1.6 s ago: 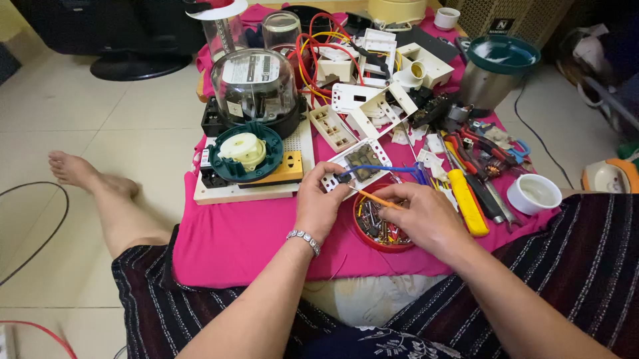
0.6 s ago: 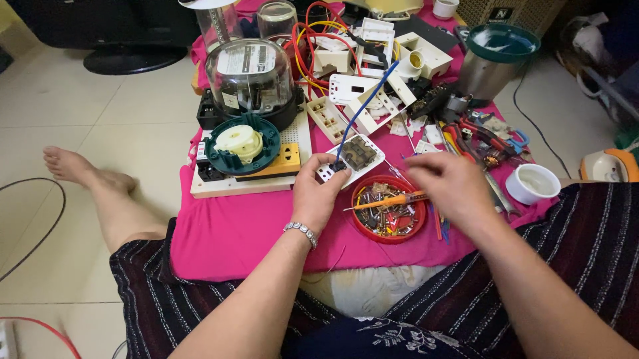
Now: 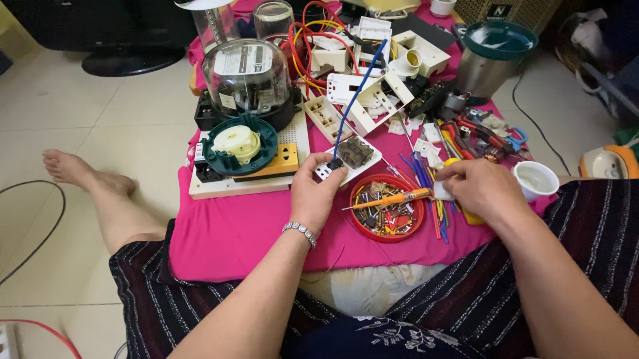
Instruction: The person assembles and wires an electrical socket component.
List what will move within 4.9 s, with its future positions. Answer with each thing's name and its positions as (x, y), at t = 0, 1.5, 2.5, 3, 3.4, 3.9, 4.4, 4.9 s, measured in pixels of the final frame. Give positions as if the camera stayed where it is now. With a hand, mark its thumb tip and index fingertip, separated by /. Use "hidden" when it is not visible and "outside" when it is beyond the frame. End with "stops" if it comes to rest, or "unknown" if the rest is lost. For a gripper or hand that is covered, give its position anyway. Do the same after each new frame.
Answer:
blue wire: hidden hidden (431, 136) (427, 110) (449, 98) (403, 112) (378, 115) (351, 95)
right hand: (454, 184)/(441, 182) (435, 212)/(447, 214) (437, 122)/(436, 115) (412, 137)/(410, 130) (415, 114)/(421, 104) (374, 130)/(376, 121) (365, 130)/(365, 121) (346, 131)/(339, 124)

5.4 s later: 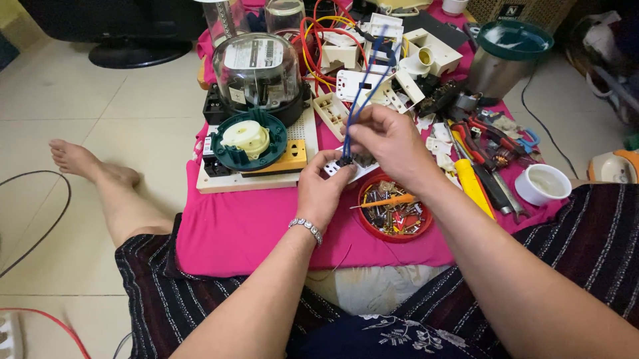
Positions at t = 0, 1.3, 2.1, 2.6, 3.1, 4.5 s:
white socket plate: (354, 165) (353, 168) (356, 163) (353, 168) (358, 163) (377, 150)
orange tester screwdriver: (393, 200) (393, 200) (393, 200) (393, 200) (393, 200) (393, 180)
blue wire: (372, 92) (362, 89) (364, 73) (360, 80) (362, 88) (345, 79)
blue wire: (360, 88) (349, 83) (352, 71) (332, 95) (349, 88) (334, 79)
left hand: (353, 172)/(346, 160) (347, 159)/(344, 154) (343, 150)/(345, 144) (346, 154)/(345, 149) (351, 149)/(348, 142) (353, 140)/(356, 141)
right hand: (351, 130)/(347, 122) (347, 140)/(343, 129) (354, 134)/(353, 130) (352, 138)/(349, 138) (356, 138)/(354, 137) (410, 192)/(395, 186)

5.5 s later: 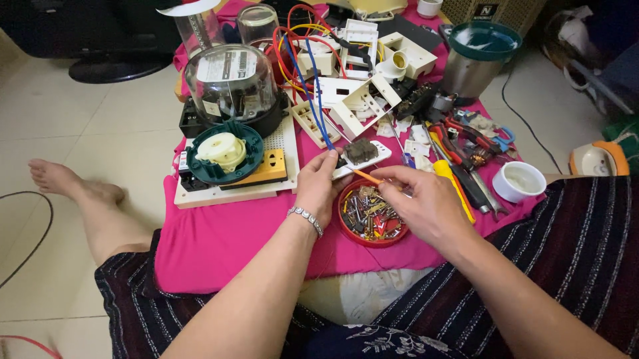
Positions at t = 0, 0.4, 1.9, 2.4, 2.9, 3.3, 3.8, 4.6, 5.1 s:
blue wire: (319, 95) (320, 96) (332, 95) stops
right hand: (387, 192)/(375, 179) (382, 191)/(371, 177) (378, 190)/(370, 182) (374, 179)/(367, 181) (370, 191)/(365, 180) (368, 182)/(360, 179) (380, 191)/(372, 179) stops

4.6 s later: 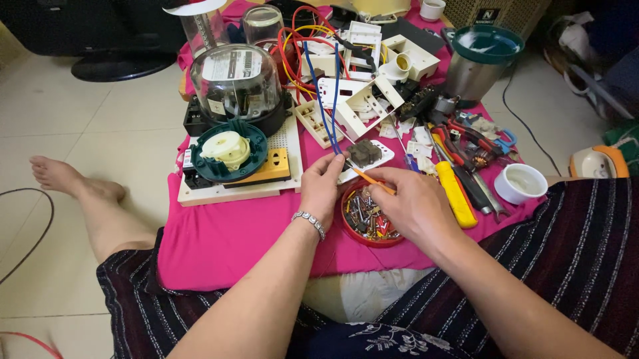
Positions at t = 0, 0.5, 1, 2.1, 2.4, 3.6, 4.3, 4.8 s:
left hand: (339, 158)/(343, 155) (343, 157)/(346, 152) (351, 163)/(346, 153) (357, 172)/(351, 156) stops

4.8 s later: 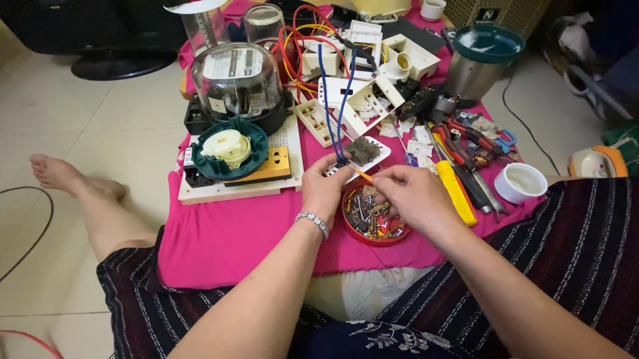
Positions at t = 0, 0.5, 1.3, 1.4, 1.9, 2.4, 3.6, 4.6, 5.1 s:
orange tester screwdriver: (370, 179) (377, 190) (368, 178) (368, 178) (375, 187) (375, 162) (369, 177) (367, 177) (379, 189)
right hand: (379, 186)/(375, 185) (378, 177)/(372, 185) (378, 185)/(370, 186) (378, 184)/(370, 186) (378, 181)/(371, 184) (382, 171)/(372, 165) (381, 180)/(372, 177) (375, 182)/(368, 174) (374, 176)/(367, 173)

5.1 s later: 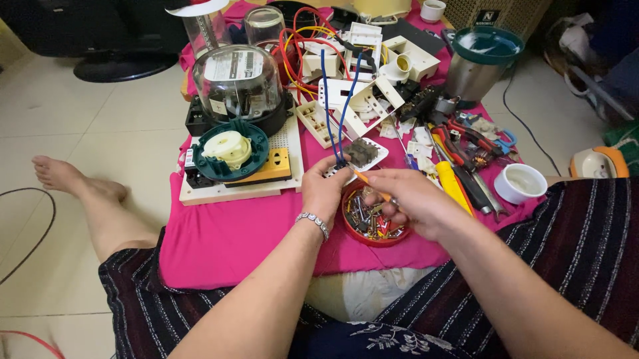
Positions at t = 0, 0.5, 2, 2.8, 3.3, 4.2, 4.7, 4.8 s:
orange tester screwdriver: (378, 191) (377, 192) (364, 179) (378, 192) (365, 180) stops
blue wire: (346, 102) (347, 104) (347, 102) (350, 105) (353, 108) (356, 110) stops
blue wire: (326, 104) (325, 106) (324, 105) (328, 106) (332, 109) (334, 110) (338, 112) (340, 113)
right hand: (373, 178)/(367, 176) (375, 179)/(366, 175) (368, 185)/(364, 182) (368, 177)/(363, 187) (375, 183)/(362, 177) (369, 188)/(363, 178) stops

